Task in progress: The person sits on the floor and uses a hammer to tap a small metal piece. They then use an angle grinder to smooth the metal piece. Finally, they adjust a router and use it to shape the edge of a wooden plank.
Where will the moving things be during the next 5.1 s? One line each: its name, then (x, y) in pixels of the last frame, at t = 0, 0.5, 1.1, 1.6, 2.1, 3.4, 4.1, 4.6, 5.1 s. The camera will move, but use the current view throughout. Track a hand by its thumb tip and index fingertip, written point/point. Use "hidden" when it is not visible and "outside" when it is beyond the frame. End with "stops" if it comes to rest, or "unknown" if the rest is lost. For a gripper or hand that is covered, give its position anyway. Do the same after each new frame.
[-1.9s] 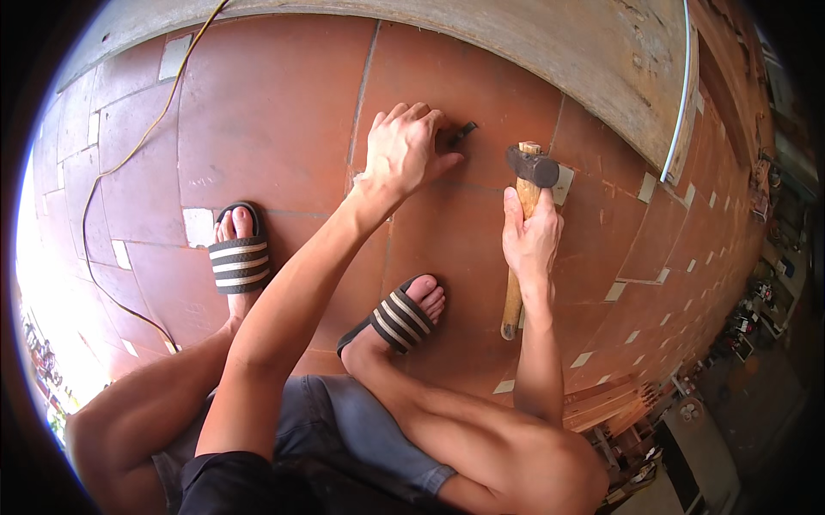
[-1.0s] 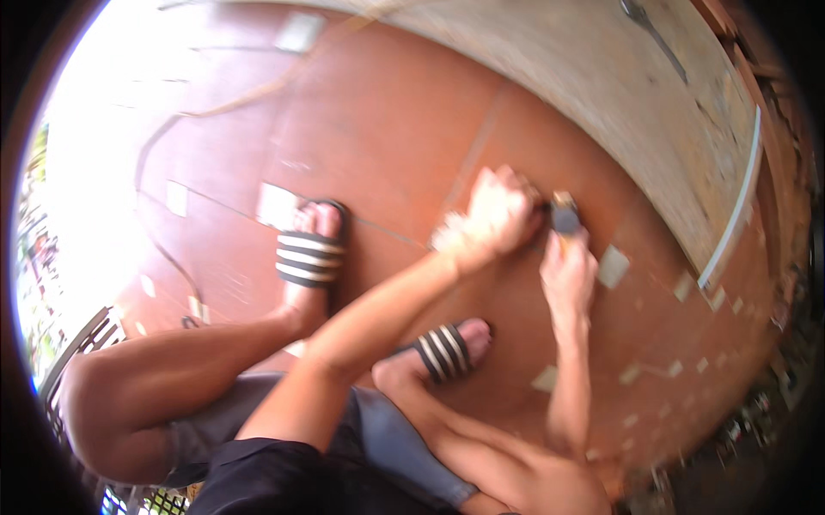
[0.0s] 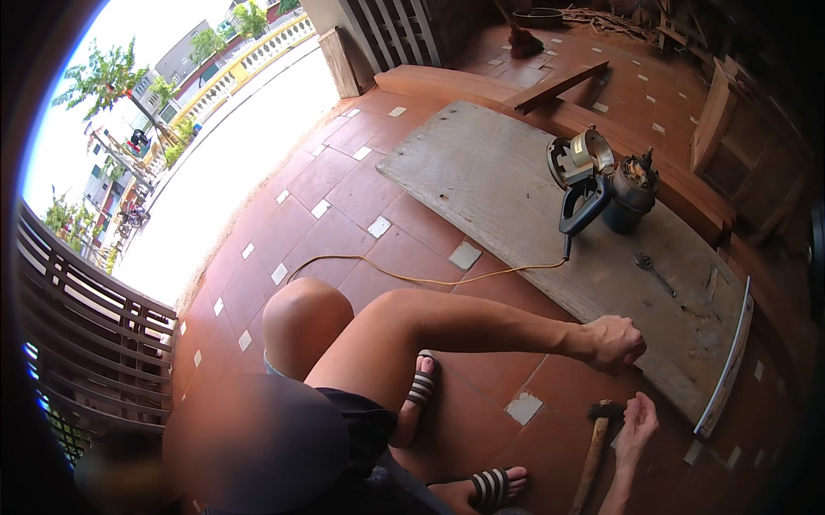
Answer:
small dark metal strip: (617, 364) (678, 309) (672, 285) (661, 288) (670, 292) (668, 304) (671, 311) (671, 316) (663, 320)
left hand: (619, 364)/(623, 360) (659, 309)/(661, 301) (654, 288)/(665, 258) (653, 249)/(667, 258) (664, 279)/(676, 260) (657, 267)/(665, 284) (650, 258)/(669, 281) (654, 266)/(669, 286) (654, 286)/(670, 297)
right hand: (634, 400)/(636, 395) (698, 302)/(666, 322) (677, 304)/(657, 301) (663, 312)/(645, 304) (673, 327)/(666, 313) (676, 320)/(668, 329) (685, 334)/(670, 332) (686, 339)/(673, 338) (659, 345)/(666, 339)

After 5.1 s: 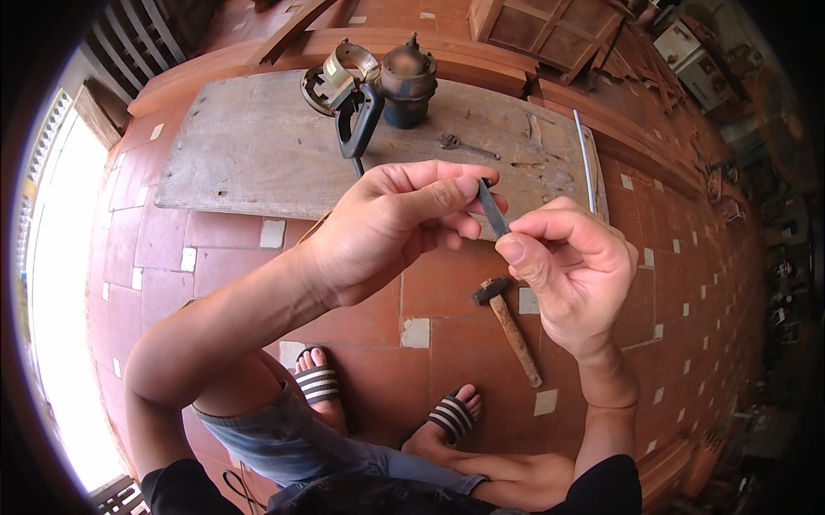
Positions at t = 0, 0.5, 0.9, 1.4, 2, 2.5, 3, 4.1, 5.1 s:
small dark metal strip: (492, 210) (492, 208) (494, 206) (488, 197) (487, 203) (496, 202) (496, 196) (457, 186) (482, 176)
left hand: (461, 177)/(489, 178) (467, 187)/(494, 186) (467, 179)/(491, 175) (470, 196)/(475, 158) (479, 201)/(484, 177) (470, 184)/(488, 172) (445, 156)/(489, 170) (397, 143)/(413, 137) unknown
right hand: (502, 241)/(507, 229) (516, 231)/(514, 220) (521, 233)/(519, 225) (527, 220)/(509, 217) (523, 220)/(509, 215) (534, 215)/(517, 214) (543, 213)/(522, 208) (476, 194)/(475, 198) (492, 184)/(496, 174)

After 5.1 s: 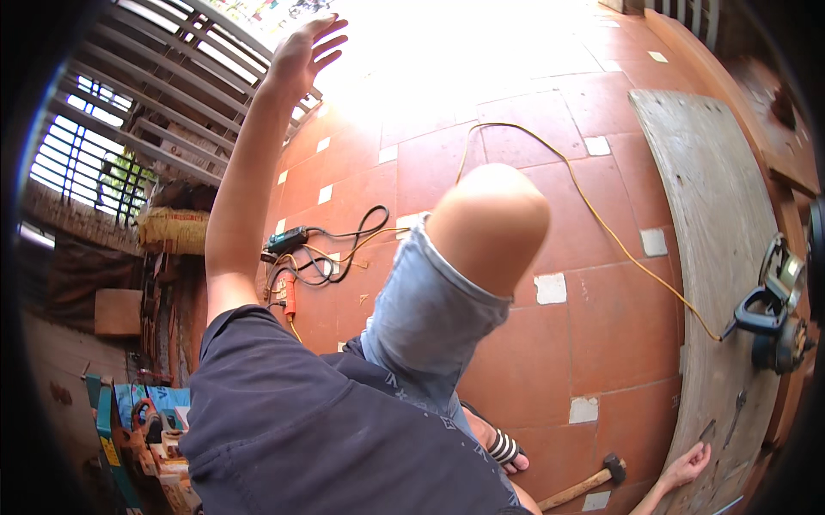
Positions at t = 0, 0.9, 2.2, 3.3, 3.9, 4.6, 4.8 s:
small dark metal strip: (706, 431) hidden (712, 413) stops
teal angle grinder: (287, 241) (279, 255) (536, 223) (586, 277) (581, 269) (574, 233) (580, 234)
left hand: (327, 17)/(337, 15) (282, 234)/(281, 245) (519, 219)/(542, 180) (590, 266)/(602, 248) (590, 263)/(601, 245) (585, 226)/(579, 178) (588, 215)/(586, 180)
right hand: (702, 444)/(709, 445) (610, 224)/(608, 214) (568, 191)/(578, 214) (590, 253)/(626, 255) (593, 238)/(618, 238) (588, 204)/(593, 208) (590, 201)/(592, 204)

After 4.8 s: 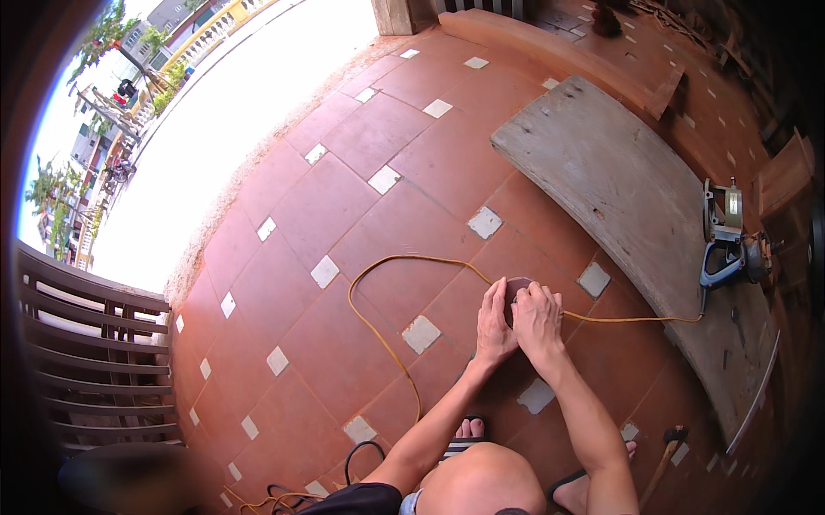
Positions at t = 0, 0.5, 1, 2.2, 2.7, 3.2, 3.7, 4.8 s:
teal angle grinder: (511, 313) (513, 317) (509, 313) (512, 319) (507, 326) (510, 330) (515, 326) (515, 325)
orange grinding disc: hidden hidden hidden (568, 285) (519, 300) (519, 303) stops
left hand: (524, 311)/(502, 279) (533, 318)/(508, 279) (523, 313)/(500, 281) (530, 318)/(497, 278) (533, 321)/(499, 277) (534, 322)/(506, 278) (532, 322)/(514, 282) (533, 328)/(517, 286)
right hand: (519, 300)/(521, 298) (521, 299)/(520, 290) (545, 294)/(549, 294) (551, 302)/(588, 262) (511, 321)/(530, 276) (523, 300)/(539, 279) (528, 308)/(526, 294) (526, 312)/(527, 303)

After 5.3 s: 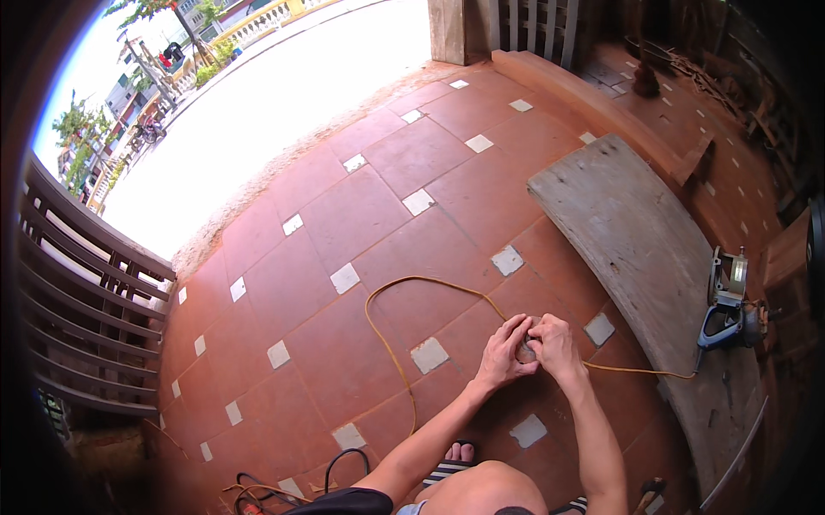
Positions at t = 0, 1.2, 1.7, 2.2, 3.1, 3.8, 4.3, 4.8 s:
teal angle grinder: (522, 354) (523, 356) (528, 355) (523, 355) (499, 365) (516, 357) (513, 376) (511, 367)
orange grinding disc: (530, 341) (542, 352) (545, 355) (543, 357) (527, 347) (530, 351) (537, 357) (545, 363)
left hand: (535, 359)/(529, 319) (536, 366)/(524, 343) (529, 362)/(524, 342) (526, 360)/(524, 343) (528, 364)/(520, 343) (526, 361)/(519, 344) (530, 363)/(526, 343) (531, 374)/(527, 346)
right hand: (530, 344)/(530, 332) (553, 354)/(568, 343) (528, 366)/(560, 328) (529, 368)/(555, 330) (532, 367)/(528, 317) (520, 363)/(544, 326) (510, 364)/(525, 356) (522, 329)/(537, 334)

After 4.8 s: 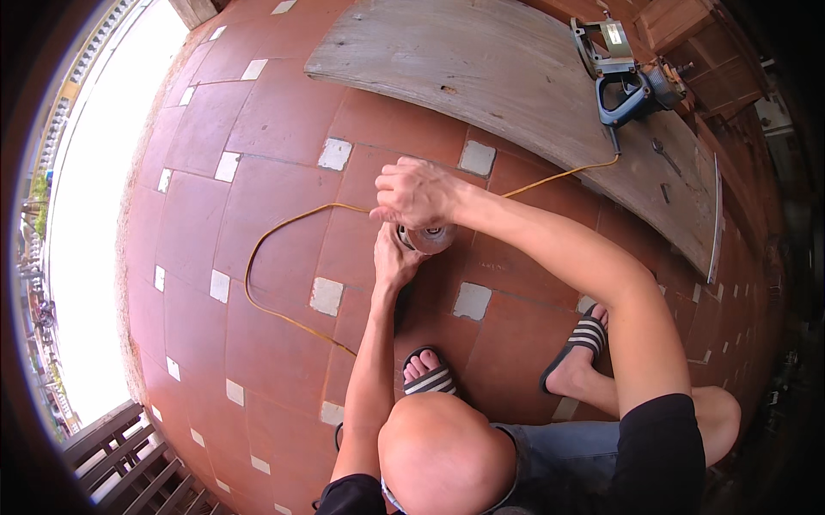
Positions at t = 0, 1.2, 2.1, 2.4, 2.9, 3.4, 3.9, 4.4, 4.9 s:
small dark metal strip: (665, 192) (665, 192) (665, 192) (665, 192) (658, 186) (626, 197) (619, 200) stops
teal angle grinder: (407, 251) (412, 248) (524, 264) (644, 264) (686, 260) (697, 269) (675, 262) (662, 233) (659, 229)
orange grinding disc: (429, 232) (429, 221) (542, 184) (653, 202) (699, 212) (698, 218) (660, 215) (649, 194) (646, 193)
left hand: (432, 245)/(409, 220) (434, 239)/(406, 220) (538, 284)/(525, 255) (646, 275)/(621, 266) (647, 184)/(647, 182) (617, 198)/(610, 198) (606, 197)/(602, 198) stops
right hand: (377, 216)/(402, 207) (406, 140)/(423, 175) (597, 307)/(577, 268) (678, 263)/(640, 230) (705, 265)/(679, 235) (698, 256)/(703, 241) (667, 247)/(683, 229) (649, 226)/(672, 201) (645, 224)/(669, 198)

